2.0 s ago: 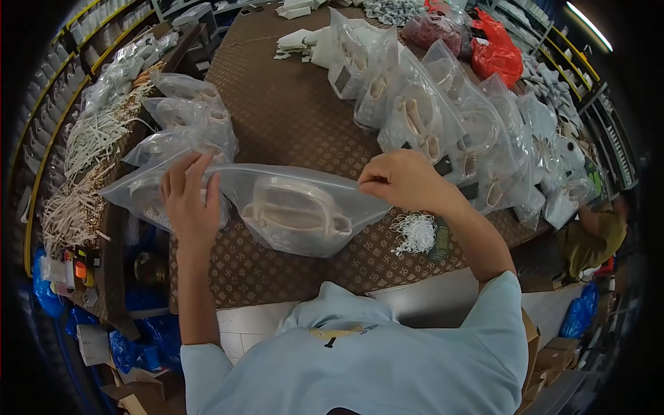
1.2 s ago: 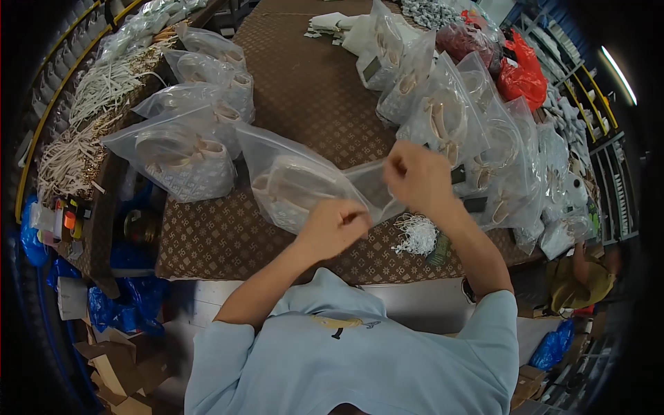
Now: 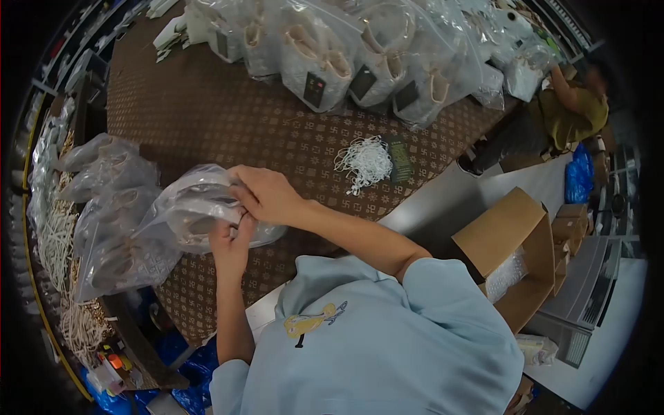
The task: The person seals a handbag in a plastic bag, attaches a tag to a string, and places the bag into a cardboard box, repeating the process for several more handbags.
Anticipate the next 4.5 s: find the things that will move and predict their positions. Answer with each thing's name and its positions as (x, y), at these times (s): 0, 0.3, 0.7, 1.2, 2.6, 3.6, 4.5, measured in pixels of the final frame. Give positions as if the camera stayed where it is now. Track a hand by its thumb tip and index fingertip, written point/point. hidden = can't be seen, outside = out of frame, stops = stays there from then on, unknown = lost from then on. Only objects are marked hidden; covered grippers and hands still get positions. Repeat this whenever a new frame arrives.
white handbag in clear plastic bag: (202, 211) (224, 216) (212, 210) stops
dark green card tag: hidden hidden (396, 144) (402, 146) (332, 209) (339, 191) (294, 239)
left hand: (252, 220)/(247, 215) (249, 228)/(249, 237) (223, 255)/(202, 248) (315, 252)/(323, 243) (319, 198)/(321, 185) (316, 179)/(330, 172) (287, 246)/(280, 225)
right hand: (233, 195)/(230, 180) (351, 153)/(360, 134) (394, 158)/(411, 143) (404, 154)/(416, 149) (406, 149)/(415, 143) (359, 211)/(358, 207) (318, 228)/(316, 231)

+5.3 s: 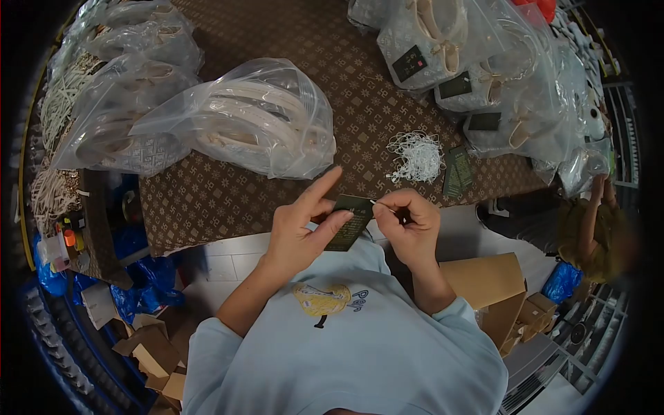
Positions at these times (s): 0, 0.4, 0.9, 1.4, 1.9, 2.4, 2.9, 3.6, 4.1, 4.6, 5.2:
white handbag in clear plastic bag: (254, 119) (254, 119) (254, 119) (254, 119) (254, 119) (253, 124) (252, 127) (245, 130) stops
dark green card tag: (348, 222) (336, 226) (318, 248) (295, 239) (296, 201) hidden hidden hidden hidden hidden hidden
white tag string: (382, 205) (359, 207) (337, 214) (321, 203) (271, 134) hidden hidden (266, 167) (313, 165) (299, 190) (300, 172)
left hand: (346, 217)/(345, 190) (335, 221)/(331, 197) (312, 235)/(320, 210) (305, 212)/(304, 204) (275, 145)/(275, 124) (293, 154)/(302, 137) (283, 144)/(289, 134) (262, 174)/(251, 156) (329, 175)/(346, 177) (293, 196)/(306, 196) (290, 200)/(293, 198)
right hand: (371, 210)/(375, 207) (351, 209)/(358, 207) (339, 214)/(341, 202) (322, 210)/(327, 188) (295, 143)/(294, 140) (313, 147)/(312, 142) (302, 152)/(293, 148) (273, 179)/(274, 168) (298, 150)/(301, 154) (308, 187)/(309, 182) (296, 197)/(288, 189)

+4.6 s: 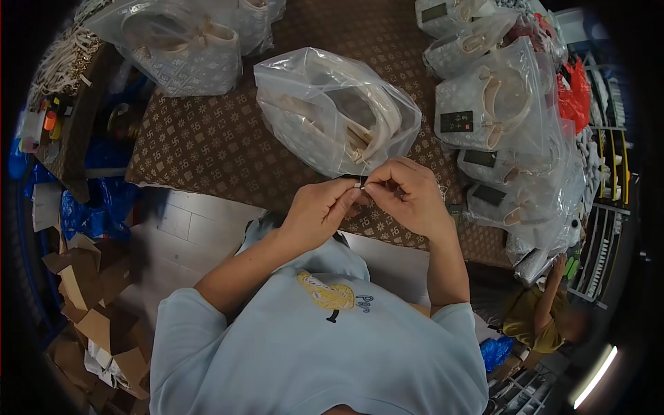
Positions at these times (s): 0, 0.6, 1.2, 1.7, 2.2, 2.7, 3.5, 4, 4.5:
white handbag in clear plastic bag: (337, 111) (337, 111) (341, 99) (325, 106) (326, 108) (357, 104) (356, 121) (370, 126) (396, 139)
dark green card tag: hidden hidden (373, 205) (363, 141) hidden hidden hidden (365, 181) (391, 193)
white tag string: (362, 187) (373, 171) (383, 156) hidden hidden hidden hidden hidden hidden
left hand: (356, 189)/(362, 194) (341, 191)/(342, 190) (327, 143)/(350, 121) (297, 193)/(300, 185) (317, 197)/(335, 183) (265, 32)/(277, 19) (237, 31)/(240, 25) (430, 76)/(467, 40) (460, 145)/(467, 135)
right hand: (372, 188)/(376, 184) (358, 192)/(359, 181) (386, 166)/(384, 157) (411, 140)/(415, 122) (367, 160)/(354, 142) (459, 167)/(465, 138) (474, 180)/(478, 171) (459, 147)/(462, 136) (465, 156)/(470, 151)

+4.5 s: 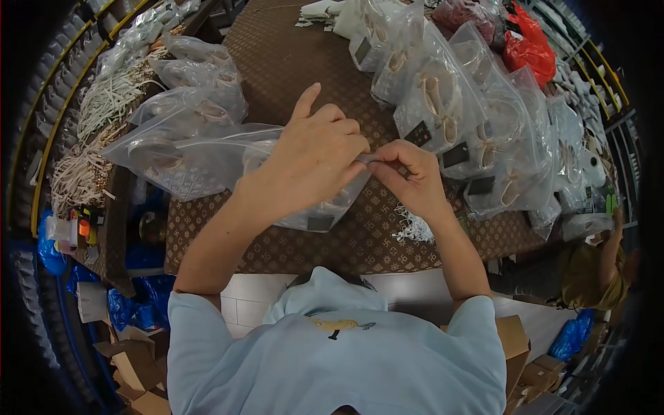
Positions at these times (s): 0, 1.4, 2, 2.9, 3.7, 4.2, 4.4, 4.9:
white handbag in clear plastic bag: (296, 185) (277, 175) (347, 58) (356, 61) stops
white handbag in clear plastic bag: (171, 158) (171, 158) (171, 158) (237, 160) (255, 166) (241, 178) (238, 178) (247, 180)
dark green card tag: (320, 222) (310, 218) (356, 97) stops
left hand: (355, 163)/(356, 153) (190, 183)/(174, 165) (266, 221)/(259, 211) (221, 128)/(218, 124) (281, 212)/(250, 155) (190, 173)/(205, 166) (172, 151)/(186, 144) (190, 122)/(201, 112)
right hand: (374, 168)/(377, 161) (323, 219)/(333, 162) (366, 83)/(377, 76) (274, 173)/(295, 113) (280, 151)/(285, 157) (276, 143)/(269, 114) (273, 158)/(276, 144) (292, 179)/(298, 183)

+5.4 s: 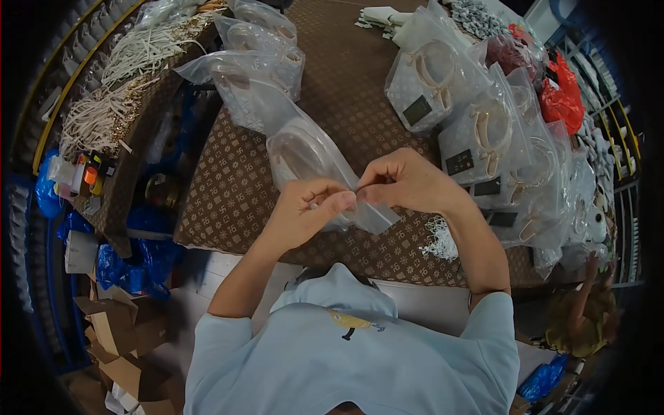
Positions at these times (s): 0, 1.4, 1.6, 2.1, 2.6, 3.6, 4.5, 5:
white handbag in clear plastic bag: (311, 161) (314, 171) (310, 171) (307, 169) (295, 164) (310, 177) (297, 178) (297, 178)
dark green card tag: hidden hidden hidden hidden hidden (474, 252) (387, 249) (423, 248)
left hand: (346, 196)/(345, 197) (303, 216)/(300, 221) (304, 168)/(297, 165) (311, 194)/(295, 180) (324, 195)/(329, 194) (335, 212)/(320, 197) (391, 234)/(390, 241) (423, 233)/(427, 234)
right hand: (359, 198)/(364, 198) (369, 155)/(372, 150) (335, 165)/(338, 155) (332, 179)/(336, 160) (338, 180)/(347, 153) (470, 257)/(484, 256) (462, 228)/(466, 224) (441, 219)/(439, 224)

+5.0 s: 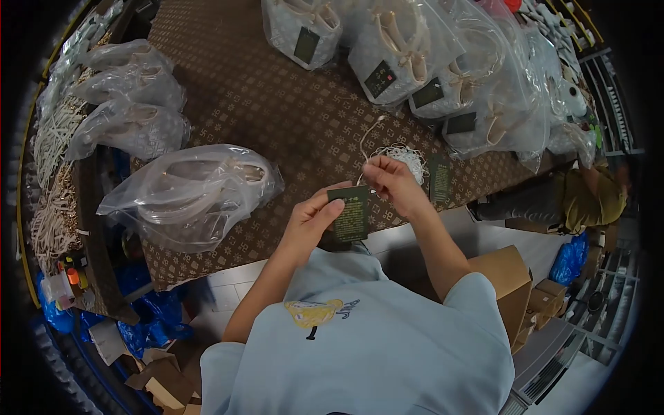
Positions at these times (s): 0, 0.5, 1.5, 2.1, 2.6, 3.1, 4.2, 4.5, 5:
white handbag in clear plastic bag: (195, 195) (195, 195) (195, 195) (195, 195) (195, 195) (195, 195) (202, 168) (198, 175) (194, 164)
dark green card tag: (350, 214) (323, 233) (287, 244) (313, 237) (323, 237) (267, 288) hidden hidden hidden
white tag string: (366, 145) (348, 165) (300, 217) (332, 219) (335, 207) (291, 257) hidden hidden hidden
left hand: (341, 198)/(351, 193) (323, 214)/(331, 215) (287, 231)/(285, 209) (305, 231)/(302, 209) (325, 244)/(320, 213) (270, 268)/(272, 256) (219, 189)/(221, 171) (218, 176)/(225, 168) (200, 201)/(196, 190)
right hand: (366, 165)/(367, 170) (341, 225)/(322, 200) (299, 219)/(301, 213) (324, 220)/(329, 215) (331, 209)/(334, 201) (280, 268)/(285, 257) (232, 172)/(228, 165) (227, 175)/(222, 167) (211, 195)/(178, 179)

